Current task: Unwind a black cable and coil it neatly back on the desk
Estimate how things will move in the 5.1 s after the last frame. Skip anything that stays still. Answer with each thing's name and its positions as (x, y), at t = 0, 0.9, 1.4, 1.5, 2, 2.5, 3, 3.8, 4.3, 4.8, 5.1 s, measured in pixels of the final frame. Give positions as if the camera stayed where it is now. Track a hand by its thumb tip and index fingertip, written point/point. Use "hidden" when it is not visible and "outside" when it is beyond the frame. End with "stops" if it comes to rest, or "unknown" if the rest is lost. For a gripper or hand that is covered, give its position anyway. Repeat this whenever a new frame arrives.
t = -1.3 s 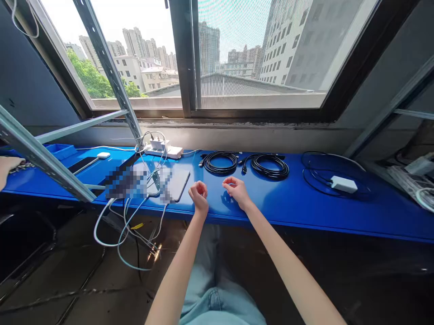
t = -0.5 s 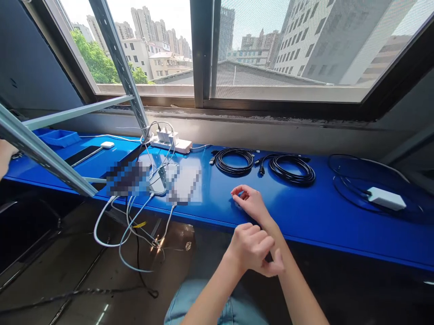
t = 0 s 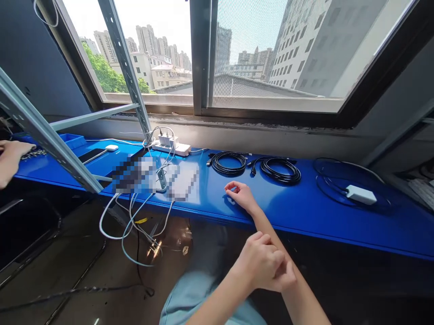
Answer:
black coiled cable: (279, 170) (279, 170) (279, 170) (280, 167) (295, 155) (276, 136) (240, 150) (238, 149) (254, 161) (244, 169) (241, 172)
left hand: (287, 266)/(275, 272) (248, 193)/(242, 199) (248, 173)/(243, 179) (251, 181)/(245, 187) (248, 171)/(242, 181) (238, 151)/(236, 151) (229, 135)/(228, 146) (246, 157)/(247, 157) (250, 175)/(249, 173) (248, 182)/(245, 186) (255, 189)/(256, 182)
right hand: (226, 192)/(223, 193) (247, 166)/(242, 165) (262, 167)/(262, 168) (265, 161)/(264, 164) (293, 141)/(290, 145) (277, 140)/(271, 136) (246, 155)/(235, 152) (265, 140)/(239, 152) (258, 149)/(252, 152) (255, 170)/(247, 168) (255, 159)/(243, 152)

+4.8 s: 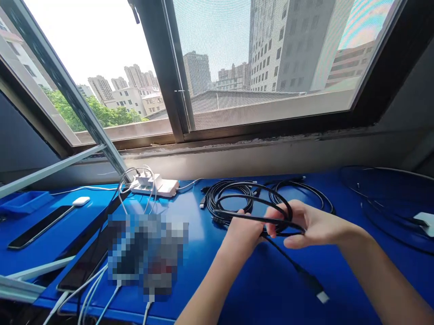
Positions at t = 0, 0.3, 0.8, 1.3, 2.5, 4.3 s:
black coiled cable: (254, 213) (251, 220) (286, 187) (240, 176) (217, 138) (262, 154)
left hand: (263, 232)/(261, 240) (278, 246)/(275, 231) (279, 225)/(281, 214) (233, 200)/(246, 200) (125, 89)/(152, 112) (245, 106)/(244, 109)
right hand: (278, 243)/(260, 231) (274, 225)/(248, 202) (339, 170)/(305, 178) (304, 78)/(252, 91) (286, 118)/(278, 117) (242, 147)/(244, 126)

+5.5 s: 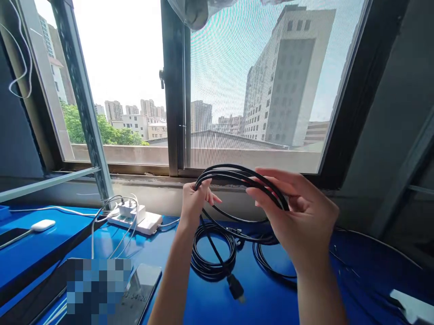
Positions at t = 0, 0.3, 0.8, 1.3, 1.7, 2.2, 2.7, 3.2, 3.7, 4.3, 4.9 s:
black coiled cable: (239, 203) (217, 209) (235, 217) (250, 211) (240, 205) (255, 206) (249, 190) (243, 196) (241, 210) (245, 211) (238, 207)
left hand: (213, 176)/(207, 200) (192, 174)/(192, 199) (217, 180)/(212, 201) (240, 198)/(238, 217) (219, 170)/(228, 184) (241, 195)/(244, 219) (243, 195)/(241, 200) (226, 174)/(220, 180) (234, 181)/(225, 190) (225, 171)/(230, 174) (223, 170)/(214, 195)
right hand: (244, 190)/(250, 172) (230, 195)/(232, 168) (236, 190)/(231, 173) (246, 182)/(245, 172) (248, 178)/(248, 164) (263, 173)/(267, 163) (262, 174)/(260, 174) (277, 165)/(269, 164) (254, 179)/(249, 168) (257, 177)/(251, 171) (253, 177)/(249, 163)

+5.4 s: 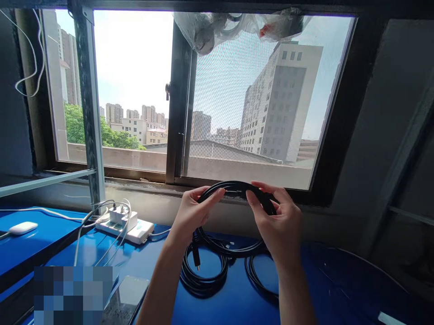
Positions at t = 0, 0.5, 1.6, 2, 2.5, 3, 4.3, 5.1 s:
black coiled cable: (235, 218) (235, 220) (234, 222) (238, 222) (240, 225) (241, 228) (204, 255) (207, 257)
left hand: (231, 189)/(220, 201) (229, 188)/(217, 204) (230, 189)/(210, 209) (229, 187)/(207, 219) (218, 186)/(223, 208) (220, 187)/(228, 208) unknown
right hand: (246, 189)/(248, 185) (246, 189)/(248, 187) (240, 194)/(242, 184) (239, 196)/(241, 192) (243, 194)/(247, 187) (244, 194)/(249, 190) (216, 237)/(218, 235) (242, 247)/(236, 245)

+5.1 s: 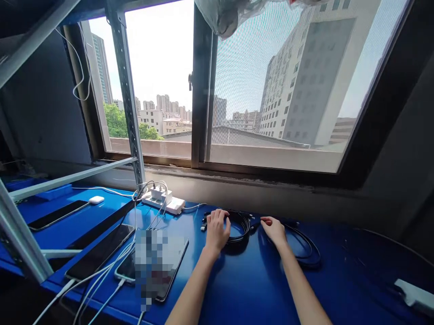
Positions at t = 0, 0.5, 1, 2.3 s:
left hand: (225, 219)/(230, 218) (204, 215)/(211, 216) (231, 231)/(233, 243) (245, 244)/(242, 245)
right hand: (262, 221)/(256, 219) (262, 231)/(255, 228) (258, 231)/(253, 227) (259, 232)/(256, 226)

